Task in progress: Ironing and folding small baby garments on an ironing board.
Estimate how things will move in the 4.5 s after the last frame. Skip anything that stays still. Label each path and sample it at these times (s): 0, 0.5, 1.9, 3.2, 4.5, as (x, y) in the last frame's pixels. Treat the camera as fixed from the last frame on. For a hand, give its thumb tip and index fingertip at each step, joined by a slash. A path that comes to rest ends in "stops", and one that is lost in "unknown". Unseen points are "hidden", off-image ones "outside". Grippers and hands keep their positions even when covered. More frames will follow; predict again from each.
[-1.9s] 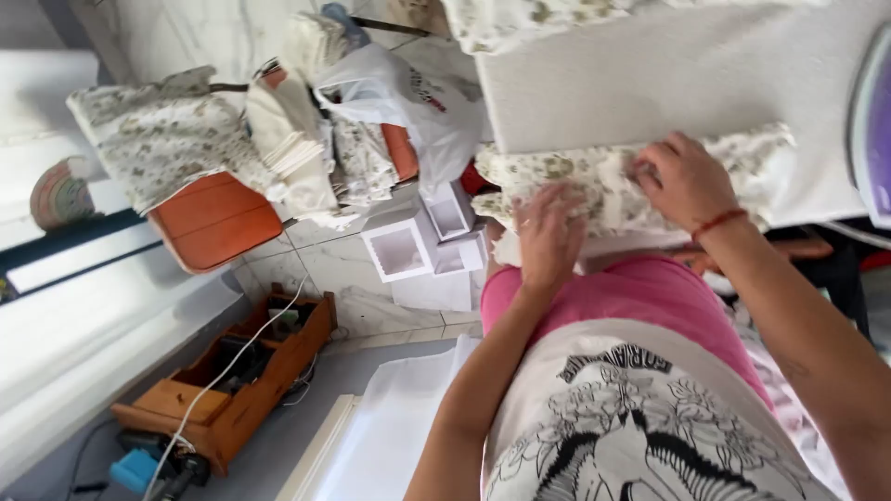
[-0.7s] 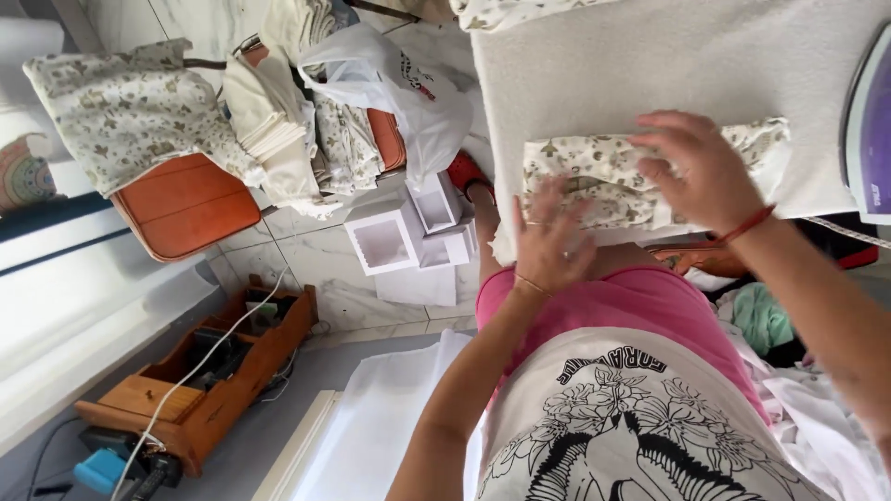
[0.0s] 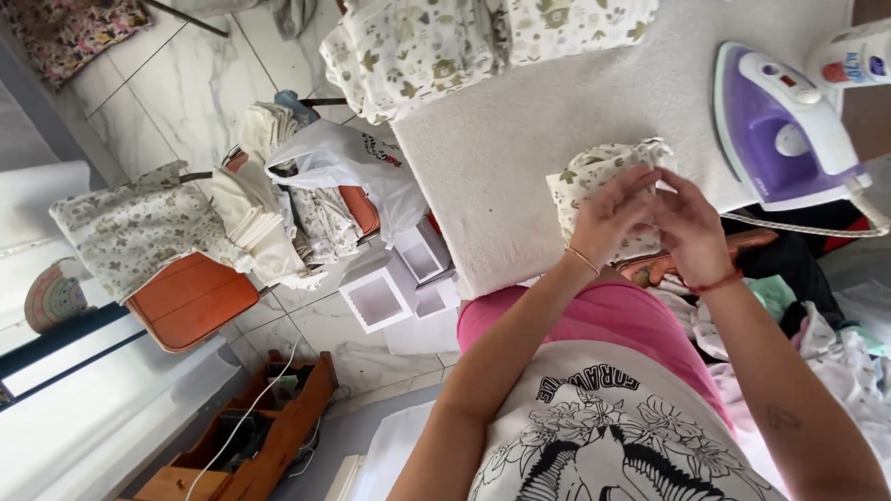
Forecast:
leaf-print baby romper: (601, 188) (650, 188) (619, 167) (598, 170) hidden
left hand: (653, 199)/(649, 166) (641, 196)/(623, 151) (547, 200)/(568, 193) (570, 211)/(545, 207) (332, 266)/(323, 246)
right hand: (658, 207)/(663, 174) (683, 192)/(707, 168) (625, 228)/(625, 220) (561, 182)/(565, 139) (355, 177)/(338, 148)

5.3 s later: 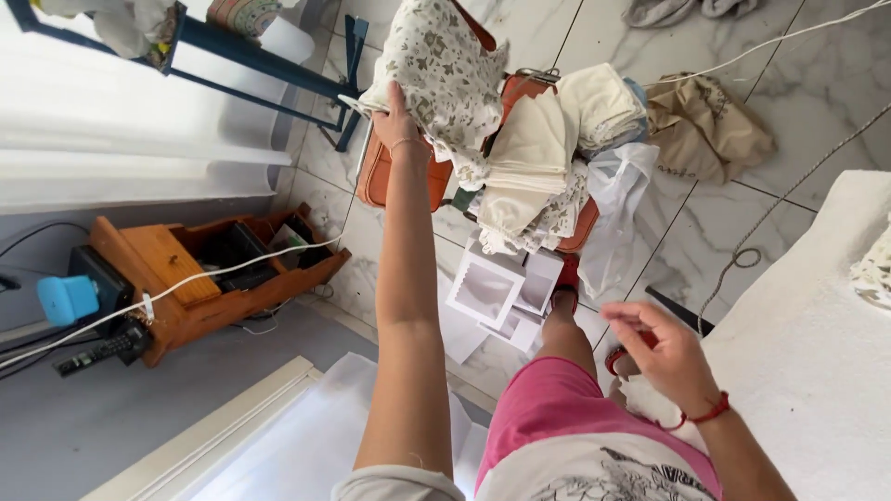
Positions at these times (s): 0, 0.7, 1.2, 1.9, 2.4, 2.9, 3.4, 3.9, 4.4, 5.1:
leaf-print baby romper: (439, 77) (442, 81) (450, 189) outside outside (879, 418) (825, 395) (806, 387) (827, 390) outside
purple and white iron: outside outside outside outside outside outside outside outside (883, 431) outside
left hand: (402, 85)/(397, 98) (440, 117)/(441, 134) (553, 317)/(562, 290) outside (807, 367)/(823, 327) (735, 398)/(710, 401) (714, 399)/(695, 400) (696, 410)/(687, 414) (689, 402)/(680, 407) (838, 429)/(841, 422)
right hand: (614, 328)/(603, 316) (635, 334)/(628, 315) (711, 434)/(752, 391) outside outside outside outside (877, 415)/outside (882, 429)/outside outside

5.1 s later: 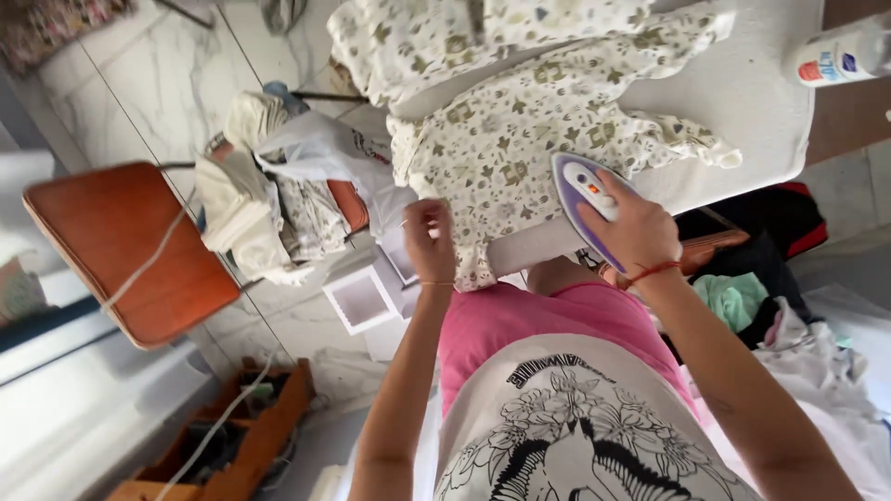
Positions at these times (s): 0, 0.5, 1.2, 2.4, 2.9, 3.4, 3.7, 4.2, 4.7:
leaf-print baby romper: (529, 146) (544, 116) (598, 118) (522, 192) (530, 204) (511, 190) (526, 193) (518, 196) (494, 191)
purple and white iron: (592, 206) (576, 235) (644, 180) (764, 145) (766, 139) (766, 139) (766, 139) (766, 139) (671, 147)
left hand: (449, 209)/(446, 203) (715, 138)/(746, 136) (763, 65)/(775, 58) (541, 210)/(542, 219) (471, 138)/(457, 140) (565, 172)/(569, 168) (616, 207)/(630, 171) (681, 253)/(674, 171) (553, 243)/(557, 239)
right hand: (574, 211)/(590, 176) (585, 206)/(627, 178) (657, 172)/(696, 156) (769, 138)/(794, 96) (684, 182)/(692, 184) (696, 191)/(718, 173) (718, 211)/(750, 173) (787, 168)/(800, 149) (658, 179)/(643, 141)

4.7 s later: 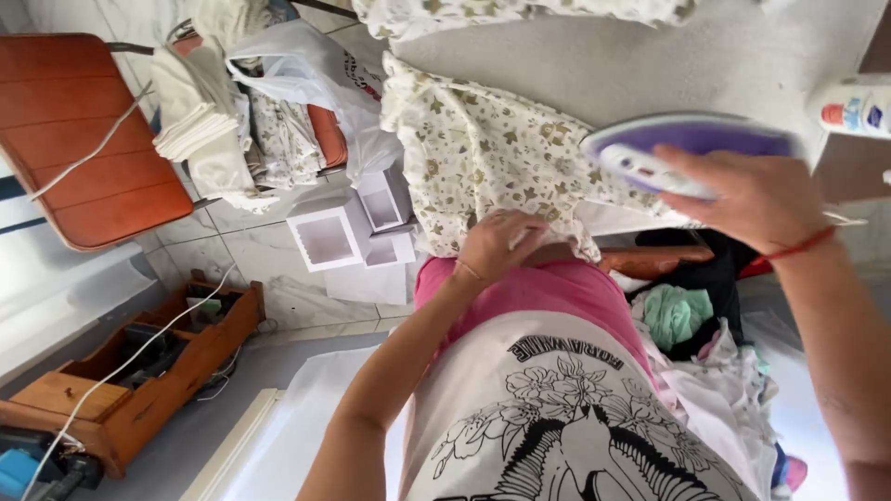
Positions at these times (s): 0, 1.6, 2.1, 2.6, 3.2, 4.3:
leaf-print baby romper: (494, 160) (462, 172) (503, 188) (507, 183) (518, 179) (511, 186)
purple and white iron: (689, 156) (731, 125) stops
left hand: (542, 230)/(548, 226) (206, 215)/(272, 192) (384, 349)/(391, 308) (335, 268)/(366, 261) (427, 227)/(447, 214) (390, 217)/(396, 200)
right hand: (667, 187)/(664, 142) (758, 128)/(757, 94) (722, 235)/(689, 226) (651, 206)/(660, 201) (490, 239)/(493, 232) (564, 177)/(561, 163)

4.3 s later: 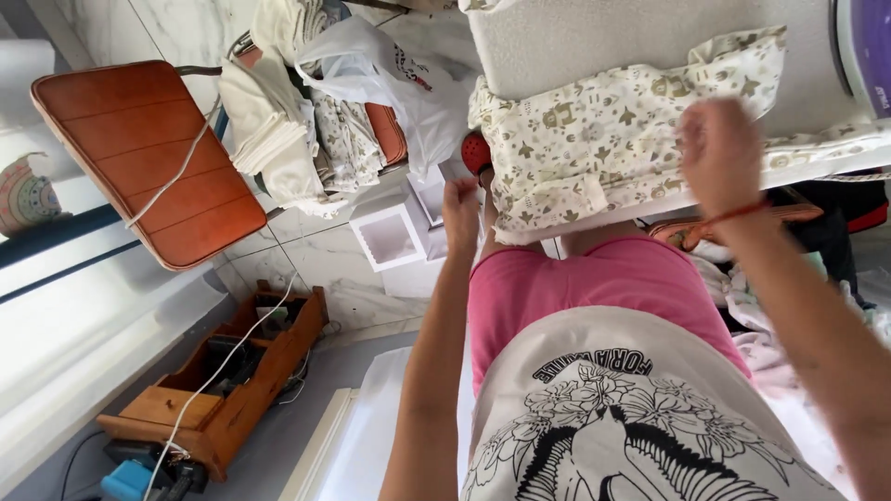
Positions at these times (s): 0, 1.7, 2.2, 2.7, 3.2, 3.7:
leaf-print baby romper: (620, 146) (641, 134) (627, 148) (644, 140) (655, 141) (739, 131)
left hand: (474, 198)/(478, 180) (483, 165)/(467, 131) (479, 191)/(485, 181) (530, 188)/(533, 146) (529, 152)/(512, 142) (738, 88)/(724, 83)

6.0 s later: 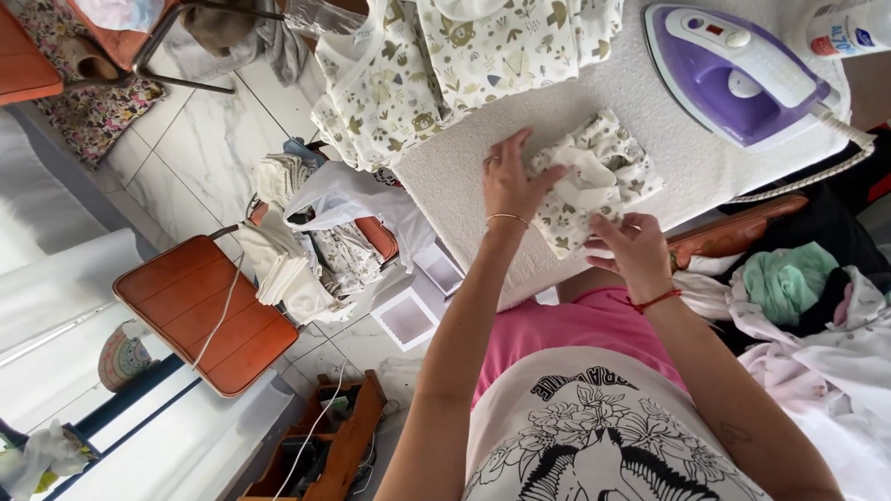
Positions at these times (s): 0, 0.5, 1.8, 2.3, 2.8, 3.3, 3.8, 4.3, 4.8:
leaf-print baby romper: (592, 184) (603, 182) (630, 164) outside hidden hidden hidden outside outside
stack of cream baby garments: (278, 262) (278, 262) (278, 262) (278, 262) (278, 262) (274, 250) (270, 280) (418, 232) (444, 189)
left hand: (568, 172)/(537, 141) (566, 182)/(549, 168) (583, 159)/(568, 173) (456, 91)/(395, 55) (319, 275)/(300, 271) (298, 277)/(259, 258) (249, 318)/(241, 300) (362, 276)/(361, 248) (420, 228)/(401, 228)
right hand: (595, 214)/(625, 219) (602, 232)/(610, 216) (642, 189)/(641, 169) unknown

